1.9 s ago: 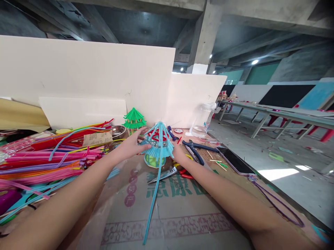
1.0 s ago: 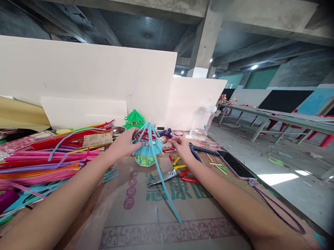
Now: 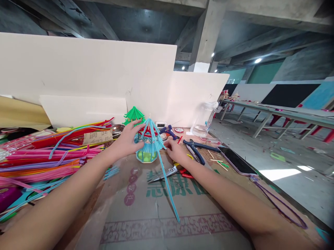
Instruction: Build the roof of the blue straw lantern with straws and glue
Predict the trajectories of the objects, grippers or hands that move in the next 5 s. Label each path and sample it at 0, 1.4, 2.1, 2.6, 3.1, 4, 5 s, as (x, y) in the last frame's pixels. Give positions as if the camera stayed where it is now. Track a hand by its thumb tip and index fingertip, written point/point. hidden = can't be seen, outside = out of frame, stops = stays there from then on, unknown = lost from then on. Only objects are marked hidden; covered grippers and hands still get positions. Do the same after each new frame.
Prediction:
long blue straw: (166, 181) (166, 181) (166, 182) (166, 182) (165, 181) (119, 174) (155, 187)
left hand: (143, 142)/(147, 125) (149, 140)/(148, 128) (147, 137)/(146, 136) (146, 136)/(147, 131) (145, 136)/(145, 127) (136, 135)/(135, 127) (144, 141)/(143, 135)
right hand: (167, 149)/(164, 145) (156, 147)/(157, 139) (155, 146)/(154, 139) (155, 146)/(158, 140) (160, 140)/(160, 138) (160, 143)/(159, 134) (167, 132)/(163, 129)

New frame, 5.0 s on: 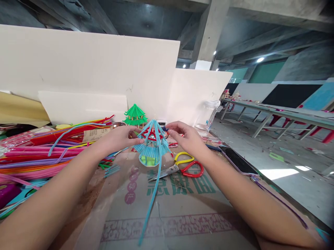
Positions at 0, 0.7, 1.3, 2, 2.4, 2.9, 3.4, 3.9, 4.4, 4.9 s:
blue straw lantern: (152, 143) (152, 144) (151, 144) (152, 144) (152, 144) (152, 144) (152, 144) (146, 141) (145, 140) (143, 139)
long blue straw: (156, 186) (168, 186) (165, 185) (160, 186) (160, 186) (161, 186) (160, 186) (152, 182) (147, 180) (146, 180)
scissors with red and yellow handles: (177, 168) (177, 168) (177, 168) (177, 168) (177, 168) (177, 168) (177, 168) (177, 168) (176, 168) (187, 156)
left hand: (145, 140)/(144, 133) (154, 141)/(156, 135) (151, 139)/(153, 128) (151, 139)/(151, 132) (150, 138)/(152, 132) (152, 139)/(151, 135) (153, 140)/(151, 137) (141, 133)/(145, 130) (138, 131)/(142, 128) (137, 132)/(143, 128)
right hand: (169, 131)/(165, 128) (163, 137)/(159, 137) (162, 139)/(159, 138) (160, 142)/(156, 141) (161, 142)/(155, 140) (160, 141)/(159, 141) (157, 145)/(157, 148) (169, 148)/(169, 151) (194, 167)/(174, 162) (190, 165)/(180, 155)

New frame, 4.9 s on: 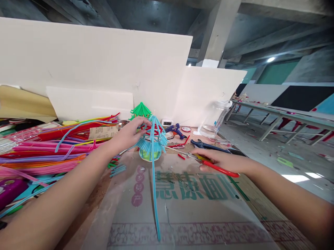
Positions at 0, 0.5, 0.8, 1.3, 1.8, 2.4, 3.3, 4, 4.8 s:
long blue straw: (154, 182) (154, 183) (151, 183) (150, 183) (151, 206) stops
scissors with red and yellow handles: (201, 160) (186, 149) (183, 146) (182, 146) (182, 147) (192, 169) (194, 165) stops
left hand: (146, 131)/(151, 127) (146, 130)/(152, 127) (146, 131)/(152, 127) (147, 131)/(152, 127) (146, 131)/(151, 127) (146, 129)/(151, 127) (150, 136)/(152, 130) (152, 134)/(152, 131) (151, 133)/(151, 132)
right hand: (201, 169)/(189, 158) (187, 157)/(183, 154) (183, 155)/(178, 153) (182, 155)/(174, 153) (182, 156)/(175, 153) (198, 179)/(187, 170) (158, 135)/(155, 134) stops

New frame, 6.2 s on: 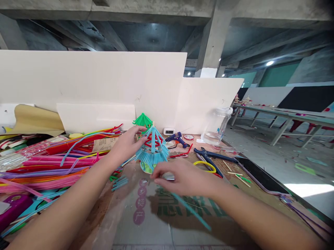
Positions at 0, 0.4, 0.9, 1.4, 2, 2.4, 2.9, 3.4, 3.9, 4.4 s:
blue straw lantern: (152, 148) (152, 150) (153, 155) (153, 158) (153, 158) (153, 155) stops
long blue straw: (185, 204) (180, 169) (185, 178) (179, 176) (177, 164) (178, 162) (155, 171) (117, 166) (112, 168) (134, 137)
dark blue glue gun: (175, 137) (175, 137) (175, 137) (175, 137) (175, 137) (175, 137) (175, 137) (175, 137) (177, 133) (190, 122)
left hand: (147, 137)/(146, 130) (149, 137)/(148, 127) (149, 140)/(152, 132) (159, 143)/(162, 142) (162, 147)/(161, 147) (152, 133)/(147, 144) (157, 138)/(156, 146) (142, 126)/(143, 126) (142, 128)/(141, 128) (148, 135)/(148, 134)
right hand: (157, 180)/(154, 180) (164, 149)/(166, 148) (168, 142)/(169, 146) (162, 150)/(164, 155) (167, 147)/(163, 149) (167, 145)/(168, 149) (166, 147)/(167, 150) (181, 142)/(181, 139) (176, 138)/(178, 139) (185, 129)/(182, 133)

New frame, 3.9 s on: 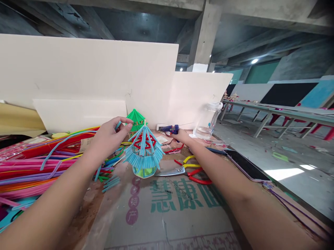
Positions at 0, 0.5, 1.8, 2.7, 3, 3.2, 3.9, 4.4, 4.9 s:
long blue straw: (99, 169) (123, 134) (119, 160) stops
dark blue glue gun: (170, 129) (182, 117) (174, 129) stops
left hand: (132, 124)/(132, 124) (139, 132)/(139, 131) (137, 134)/(138, 136) (142, 136)/(140, 134) stops
right hand: (169, 134)/(171, 135) (177, 124)/(175, 129) (166, 137)/(165, 132) (166, 137)/(165, 132) (166, 137)/(165, 132) (166, 137)/(166, 133) (166, 137)/(166, 133) (166, 137)/(166, 134) (166, 136)/(164, 132)

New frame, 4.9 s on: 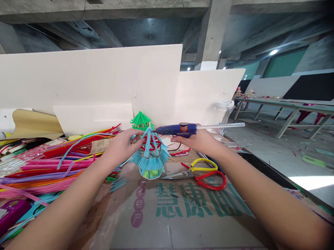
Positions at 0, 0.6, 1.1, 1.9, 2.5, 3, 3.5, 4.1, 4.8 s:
dark blue glue gun: (178, 130) (179, 131) (179, 130) (179, 131) (178, 132) (178, 134) (177, 136) (175, 141) (176, 143)
right hand: (170, 138)/(168, 134) (172, 140)/(169, 135) (173, 139)/(168, 133) (172, 138)/(167, 134) (171, 140)/(167, 134) (172, 142)/(171, 139) (171, 146)/(170, 139) (171, 152)/(168, 144) (175, 155)/(166, 148)

